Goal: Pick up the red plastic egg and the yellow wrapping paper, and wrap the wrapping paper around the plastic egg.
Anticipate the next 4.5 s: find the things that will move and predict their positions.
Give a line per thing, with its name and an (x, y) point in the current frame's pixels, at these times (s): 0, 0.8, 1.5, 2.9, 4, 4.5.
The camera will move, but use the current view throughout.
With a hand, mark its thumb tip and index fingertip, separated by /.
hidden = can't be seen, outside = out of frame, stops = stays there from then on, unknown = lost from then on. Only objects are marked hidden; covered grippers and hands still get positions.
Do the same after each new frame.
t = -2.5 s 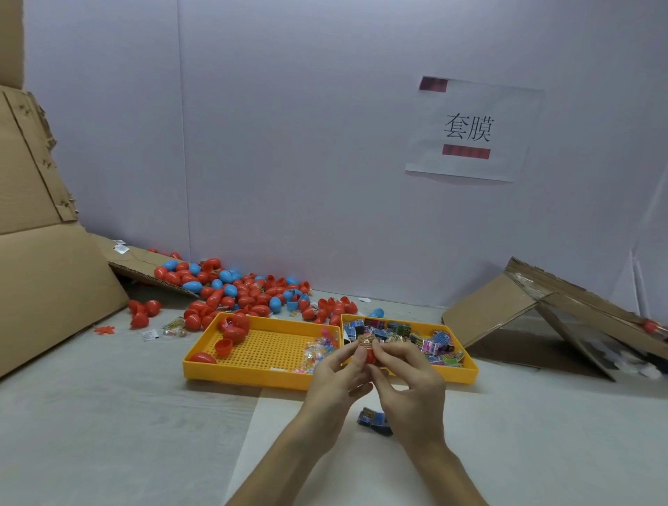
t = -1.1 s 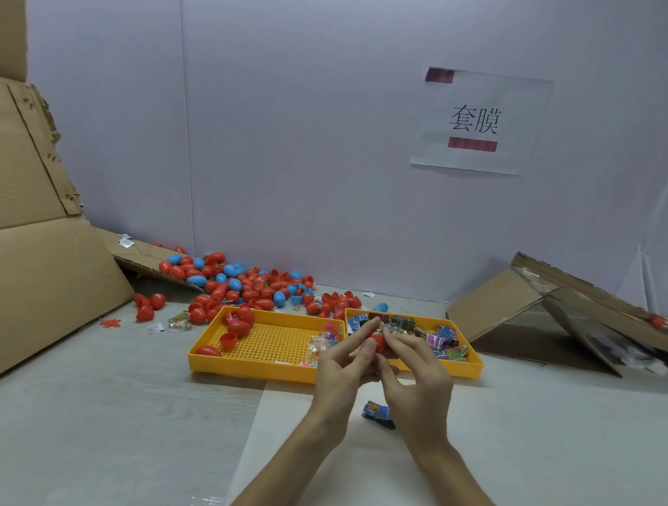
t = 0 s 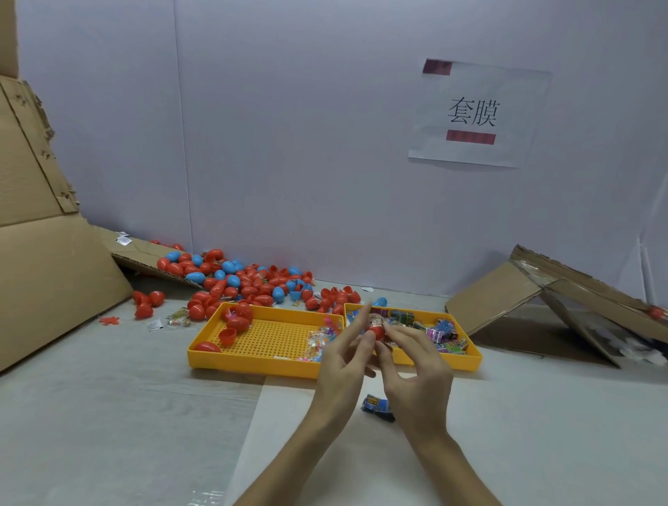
red plastic egg: (377, 331) (373, 342) (379, 347) (375, 335) (372, 338) (370, 341)
yellow wrapping sleeve: (376, 321) (374, 333) (383, 339) (375, 326) (376, 332) (373, 333)
left hand: (374, 331)/(371, 299) (384, 340)/(379, 313) (383, 346)/(394, 328) (376, 335)/(378, 310) (365, 334)/(375, 322) (362, 334)/(380, 320)
right hand: (380, 346)/(386, 323) (387, 341)/(384, 333) (388, 345)/(389, 348) (375, 347)/(382, 320) stops

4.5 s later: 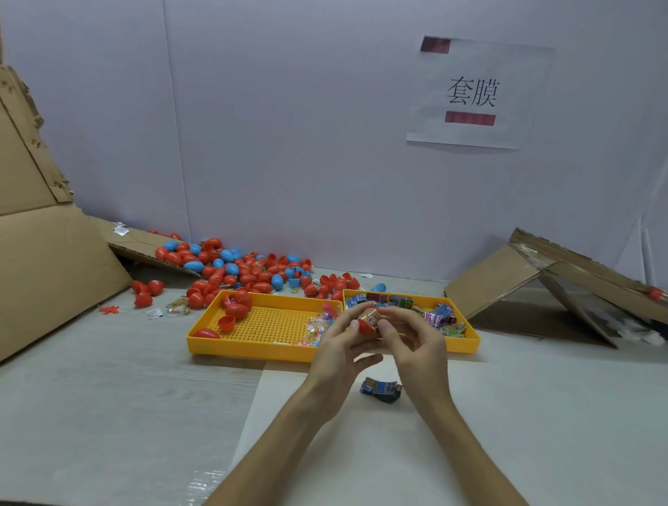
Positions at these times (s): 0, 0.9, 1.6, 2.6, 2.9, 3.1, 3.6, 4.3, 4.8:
red plastic egg: (367, 324) (370, 325) (373, 328) (373, 324) (374, 321) (375, 324) (375, 327) (373, 332) (421, 313)
yellow wrapping sleeve: (371, 317) (372, 316) (375, 319) (379, 322) (377, 319) (375, 324) (375, 326) (375, 331) (424, 322)
left hand: (360, 318)/(378, 304) (364, 317)/(371, 309) (380, 327)/(372, 307) (376, 325)/(390, 321) (370, 322)/(387, 312) (367, 317)/(372, 310) (382, 328)/(381, 315) (388, 335)/(380, 320) (401, 367)/(398, 345)
right hand: (381, 322)/(380, 308) (379, 326)/(380, 321) (381, 330)/(385, 333) (386, 321)/(379, 325) (390, 319)/(381, 313) (386, 324)/(381, 314) (386, 329)/(384, 320) (387, 331)/(385, 330) (428, 310)/(421, 311)

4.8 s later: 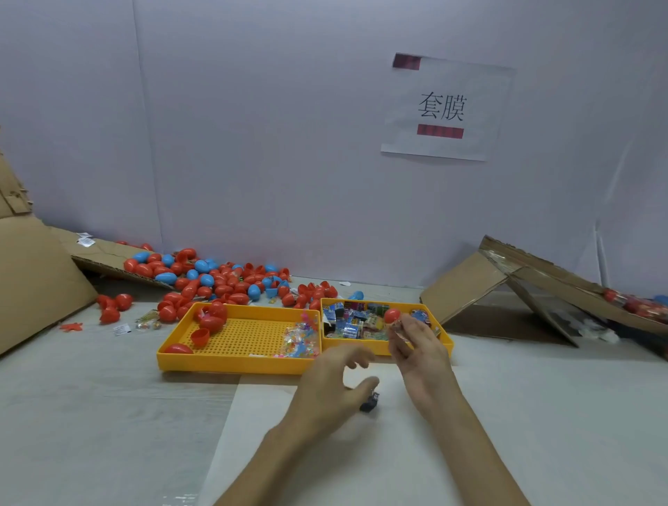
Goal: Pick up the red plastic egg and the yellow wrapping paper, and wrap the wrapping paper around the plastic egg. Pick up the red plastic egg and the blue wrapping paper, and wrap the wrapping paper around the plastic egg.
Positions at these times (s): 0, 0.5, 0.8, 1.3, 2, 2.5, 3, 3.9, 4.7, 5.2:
red plastic egg: (395, 321) (507, 247) (593, 286) hidden hidden hidden hidden hidden hidden hidden
yellow wrapping sleeve: (398, 330) (512, 249) (596, 286) hidden hidden hidden hidden hidden hidden hidden
blue wrapping sleeve: (372, 398) (372, 391) (370, 388) (365, 387) (382, 374) (373, 375) (364, 358) (362, 366) (360, 369) (373, 353)
stack of colorful wrappers: (369, 404) (369, 397) (366, 394) (359, 390) stops
left hand: (377, 375)/(375, 353) (365, 395)/(384, 369) (362, 396)/(375, 369) (359, 394)/(362, 369) (362, 394)/(361, 360) (365, 365)/(367, 367) (363, 365)/(365, 371) (357, 362)/(352, 374) (354, 359)/(349, 365) (234, 309)/(229, 294)
right hand: (403, 317)/(396, 318) (498, 248)/(485, 249) (398, 323)/(385, 328) (359, 374)/(369, 377) (385, 366)/(380, 358) (375, 369)/(367, 345) (366, 360)/(368, 351) (368, 360)/(362, 362) (361, 362)/(353, 368) (373, 351)/(368, 347)

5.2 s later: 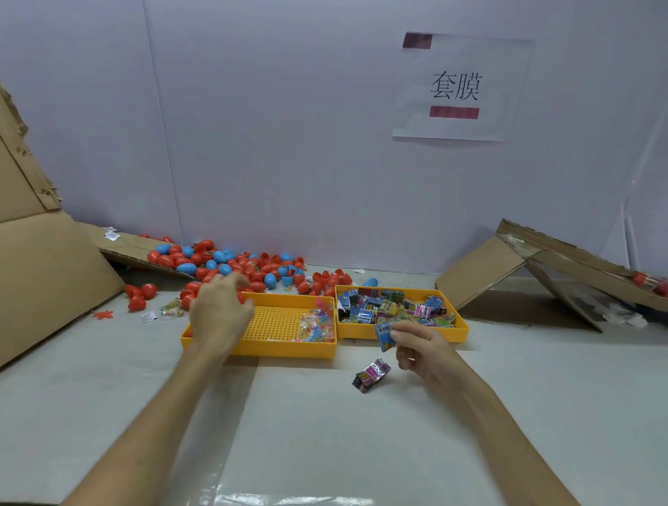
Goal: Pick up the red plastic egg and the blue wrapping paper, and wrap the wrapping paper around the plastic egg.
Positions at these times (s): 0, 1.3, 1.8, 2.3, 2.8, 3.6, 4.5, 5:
red plastic egg: (234, 303) (359, 330) (356, 338) (363, 339) (363, 342) stops
blue wrapping sleeve: (384, 335) (382, 325) (374, 336) (378, 338) (376, 338) (373, 346) (370, 350) (366, 333)
left hand: (251, 296)/(246, 282) (351, 319)/(360, 318) (346, 323)/(360, 323) (365, 335)/(371, 329) (367, 342)/(371, 327) (365, 345)/(371, 333) (363, 348)/(365, 339) (359, 338)/(354, 342)
right hand: (386, 335)/(382, 331) (393, 343)/(380, 328) (382, 340)/(372, 333) (381, 339)/(380, 334) (379, 341)/(381, 333) (371, 341)/(371, 336) (368, 345)/(366, 342) (361, 340)/(374, 334)

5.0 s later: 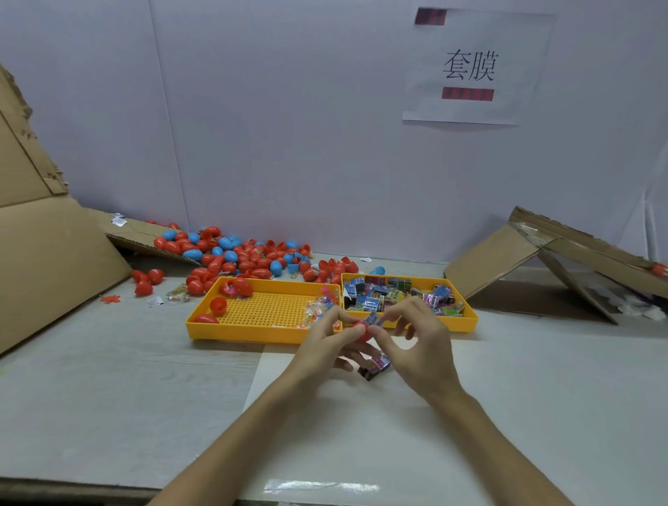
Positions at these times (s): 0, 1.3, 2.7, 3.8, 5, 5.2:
red plastic egg: (364, 331) (358, 322) (357, 326) (357, 325) (359, 318) (361, 322)
left hand: (365, 325)/(359, 330) (366, 321)/(361, 311) (368, 326)/(366, 316) (366, 325)/(367, 317) (364, 317)/(358, 309) (368, 321)/(361, 311)
right hand: (367, 328)/(380, 321) (375, 322)/(373, 317) (376, 326)/(372, 323) (370, 328)/(371, 316) (371, 324)/(382, 301) (388, 312)/(384, 293)

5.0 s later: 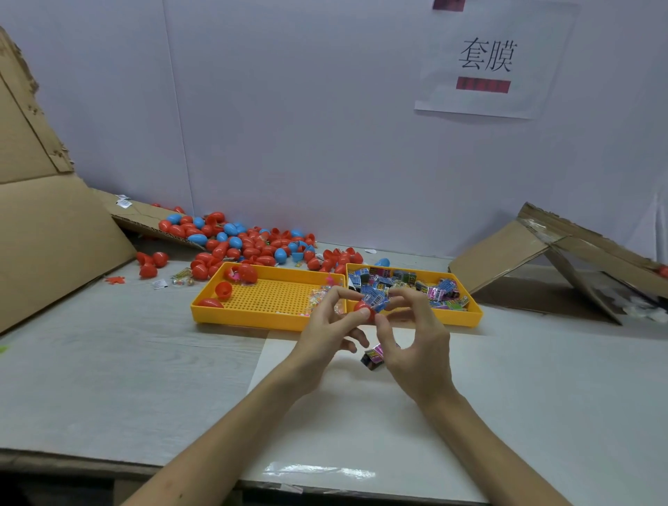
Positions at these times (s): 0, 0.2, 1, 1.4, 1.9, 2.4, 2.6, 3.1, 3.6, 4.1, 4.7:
right hand: (377, 314)/(389, 291) (394, 303)/(391, 283) (387, 308)/(391, 300) (384, 314)/(389, 299) (377, 315)/(386, 301) (371, 315)/(385, 298) (370, 315)/(381, 306) (366, 320)/(373, 304) (369, 319)/(374, 302) (369, 321)/(376, 302) (370, 318)/(381, 292)

